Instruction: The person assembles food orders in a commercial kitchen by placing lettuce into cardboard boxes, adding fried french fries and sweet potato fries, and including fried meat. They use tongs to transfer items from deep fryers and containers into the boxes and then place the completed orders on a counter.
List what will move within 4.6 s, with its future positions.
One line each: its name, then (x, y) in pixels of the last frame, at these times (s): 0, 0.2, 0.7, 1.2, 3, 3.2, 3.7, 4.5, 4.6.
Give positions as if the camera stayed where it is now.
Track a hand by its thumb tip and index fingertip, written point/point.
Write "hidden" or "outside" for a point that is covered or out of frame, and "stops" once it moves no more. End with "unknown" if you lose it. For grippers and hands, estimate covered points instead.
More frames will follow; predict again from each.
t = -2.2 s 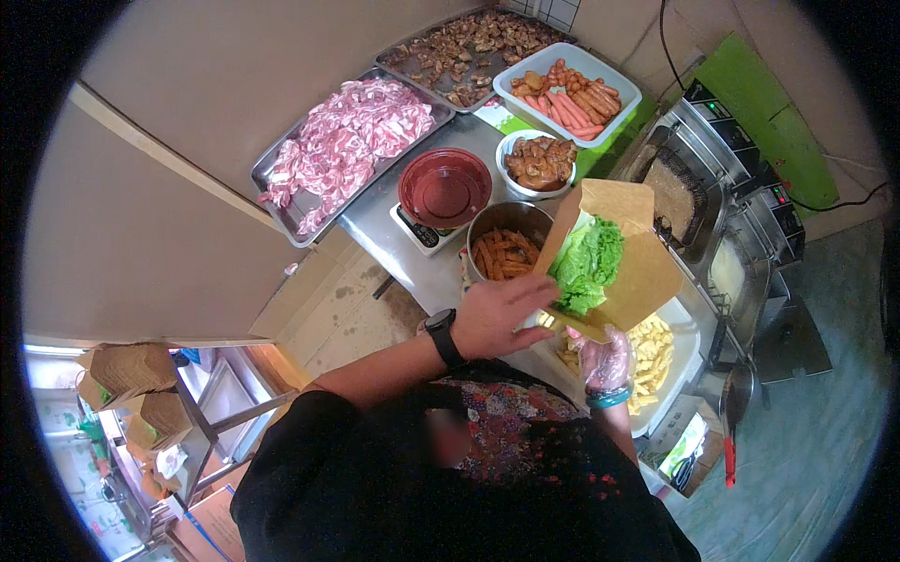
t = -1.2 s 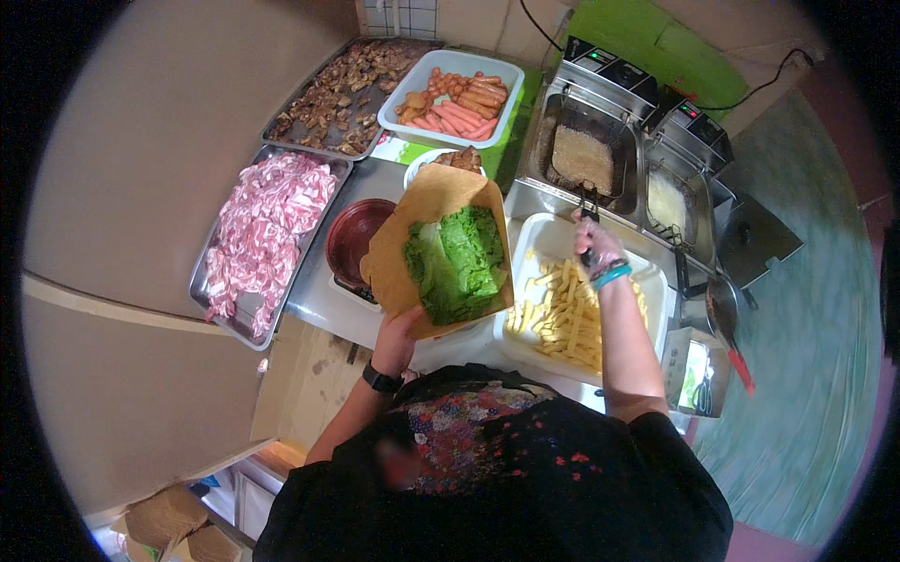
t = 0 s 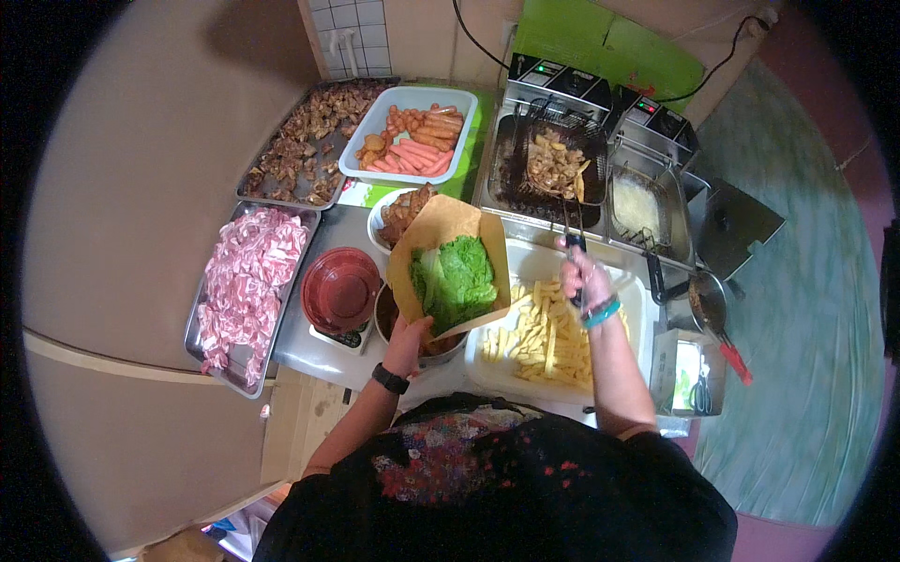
wire fryer basket with black handle: (558, 160) (558, 167) (548, 175) stops
metal tongs with red handle: (719, 333) (719, 333) (719, 333) (719, 333) (641, 218) (577, 186) (591, 190) (576, 189) (570, 187)
right hand: (577, 248)/(562, 246) (574, 242)/(560, 241) (564, 238)/(550, 238) (627, 248)/(623, 239) (672, 265)/(681, 249) (608, 210)/(618, 203) (636, 215)/(635, 196) (601, 204)/(601, 187) (607, 204)/(604, 186)

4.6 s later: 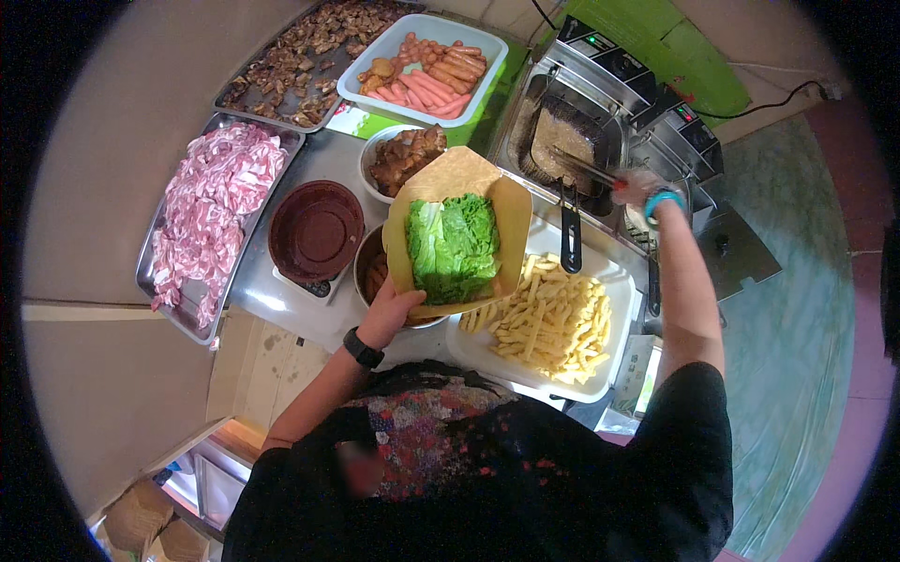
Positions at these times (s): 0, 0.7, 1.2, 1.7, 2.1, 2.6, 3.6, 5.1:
metal tongs with red handle: (591, 169) (596, 170) (617, 183) (594, 157) (604, 175) (621, 216) (637, 230) (620, 233)
right hand: (624, 198)/(624, 178) (617, 196)/(632, 191) (655, 214)/(656, 196) (621, 191)/(630, 185) (634, 209)/(638, 197) (641, 250)/(649, 241) (642, 269)/(651, 257) (635, 275)/(647, 265)

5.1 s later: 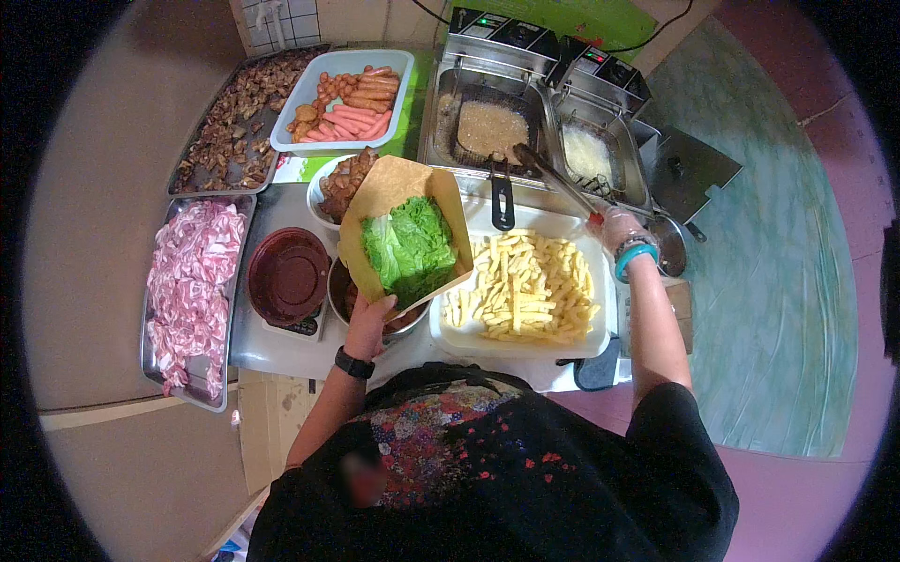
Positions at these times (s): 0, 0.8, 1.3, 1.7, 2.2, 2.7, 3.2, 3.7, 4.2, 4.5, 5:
cardboard takeout box lined with lettuce: (406, 239) (403, 239) (404, 236) (434, 236) (444, 212) (426, 226) (392, 243) (348, 215) (285, 220) (341, 195) (410, 216)
metal tongs with red handle: (560, 184) (581, 159) (744, 256) hidden hidden hidden hidden hidden hidden hidden hidden
cardboard takeout box lined with lettuce: hidden hidden hidden hidden outside outside outside outside outside outside (152, 494)
left hand: (390, 298)/(383, 272) (392, 303)/(391, 298) (388, 309)/(387, 292) (424, 283)/(390, 240) (432, 256)/(394, 227) (418, 275)/(381, 237) (411, 328)/(329, 295) outside outside outside (203, 501)/(189, 486)
right hand: (593, 218)/(601, 206) (599, 215)/(602, 204) (722, 297)/(723, 294) (521, 232)/(520, 220) (422, 242)/(418, 228) (440, 249)/(432, 239) (453, 255)/(433, 255) (399, 259)/(387, 261) (363, 274)/(361, 278) (437, 254)/(427, 248) (479, 262)/(463, 267)

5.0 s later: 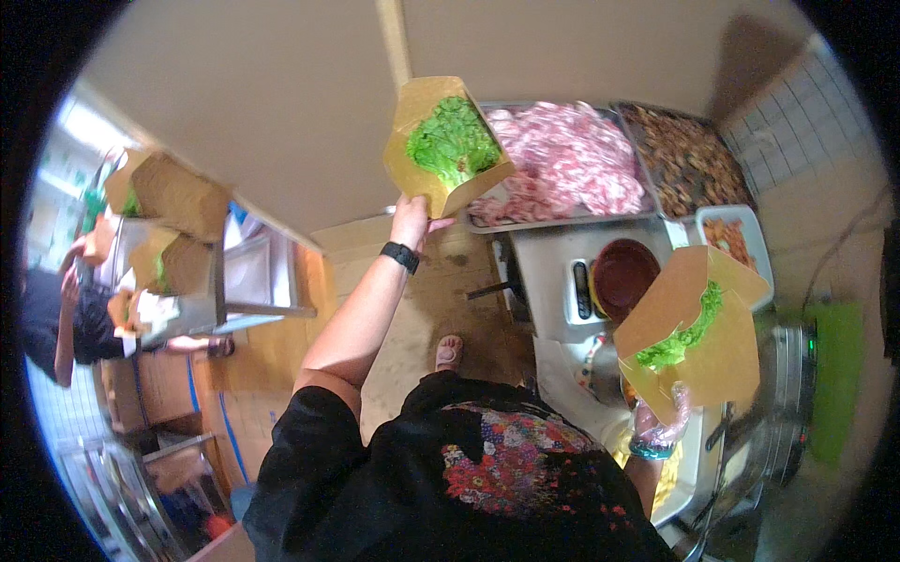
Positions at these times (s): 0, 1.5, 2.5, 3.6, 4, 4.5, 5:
cardboard takeout box lined with lettuce: (689, 332) (676, 346) (662, 314) (673, 332) (672, 328) (676, 331) (683, 335)
wire fryer basket with black handle: (739, 366) (739, 366) (740, 358) (757, 354) (767, 352) (746, 355) (763, 355)
cardboard takeout box lined with lettuce: (447, 143) (655, 188) stops
left hand: (424, 196)/(428, 181) (644, 331)/(650, 300) (623, 316)/(626, 312) (638, 327)/(644, 320) (639, 328)/(647, 317) (642, 332)/(650, 313) (648, 337)/(659, 314)
right hand: (674, 389)/(665, 380) (657, 393)/(646, 386) (718, 382)/(709, 377) (712, 400)/(702, 401) (707, 406)/(696, 404) (711, 405)/(702, 401) (703, 412)/(693, 413)

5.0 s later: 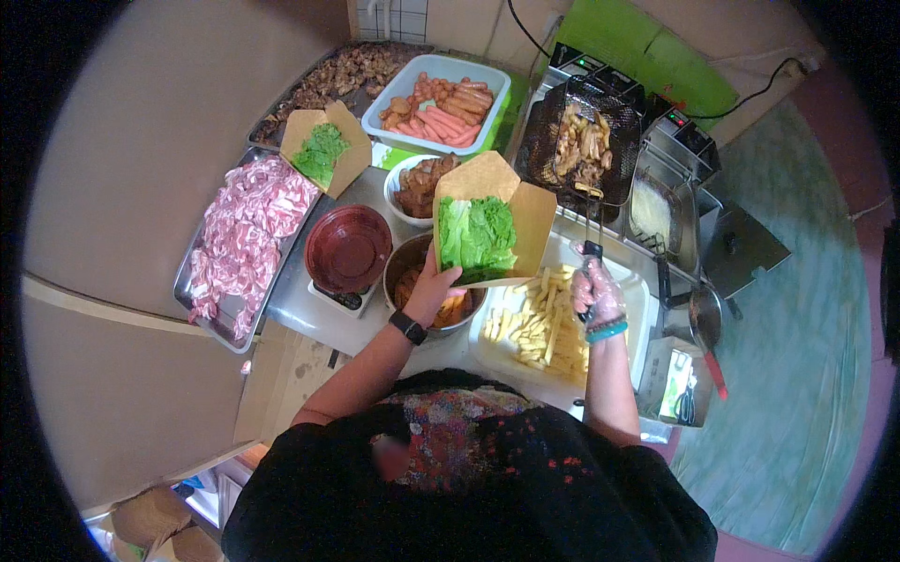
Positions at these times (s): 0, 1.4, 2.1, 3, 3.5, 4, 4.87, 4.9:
cardboard takeout box lined with lettuce: (488, 225) (500, 225) (500, 226) (501, 225) (483, 240) (495, 238) (469, 242) (460, 244)
wire fryer basket with black handle: (585, 140) (577, 162) (578, 162) (583, 142) (515, 180) (516, 161) (595, 133) (596, 128)
left hand: (458, 272)/(446, 237) (467, 276)/(451, 238) (467, 274)/(447, 235) (464, 256)/(450, 233) (450, 251)/(445, 238) (449, 251)/(452, 243) (409, 276)/(428, 264) (401, 280)/(422, 267)
right hand: (590, 257)/(582, 268) (597, 252)/(593, 270) (600, 258)/(591, 269) (569, 306)/(575, 287) (555, 305)/(565, 290) (564, 301)/(570, 285) (622, 180)/(606, 174) (621, 175)/(605, 170)

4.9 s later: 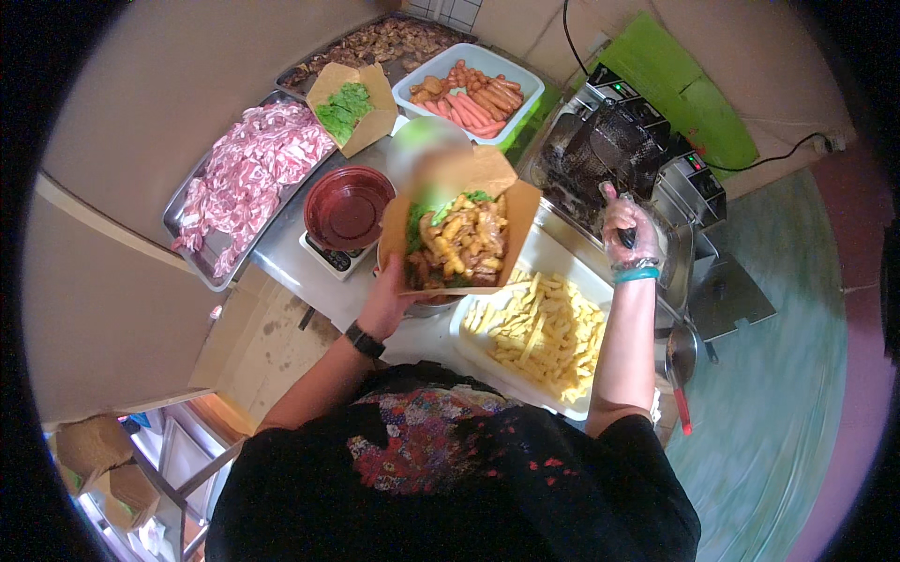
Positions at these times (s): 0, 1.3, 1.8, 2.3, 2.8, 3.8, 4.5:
cardboard takeout box lined with lettuce: (458, 230) outside outside outside outside outside hidden
left hand: (392, 254)/(414, 246) outside outside outside outside outside outside
right hand: (630, 198)/(616, 189) (199, 427)/(213, 430) (196, 561)/(206, 559) outside outside outside outside

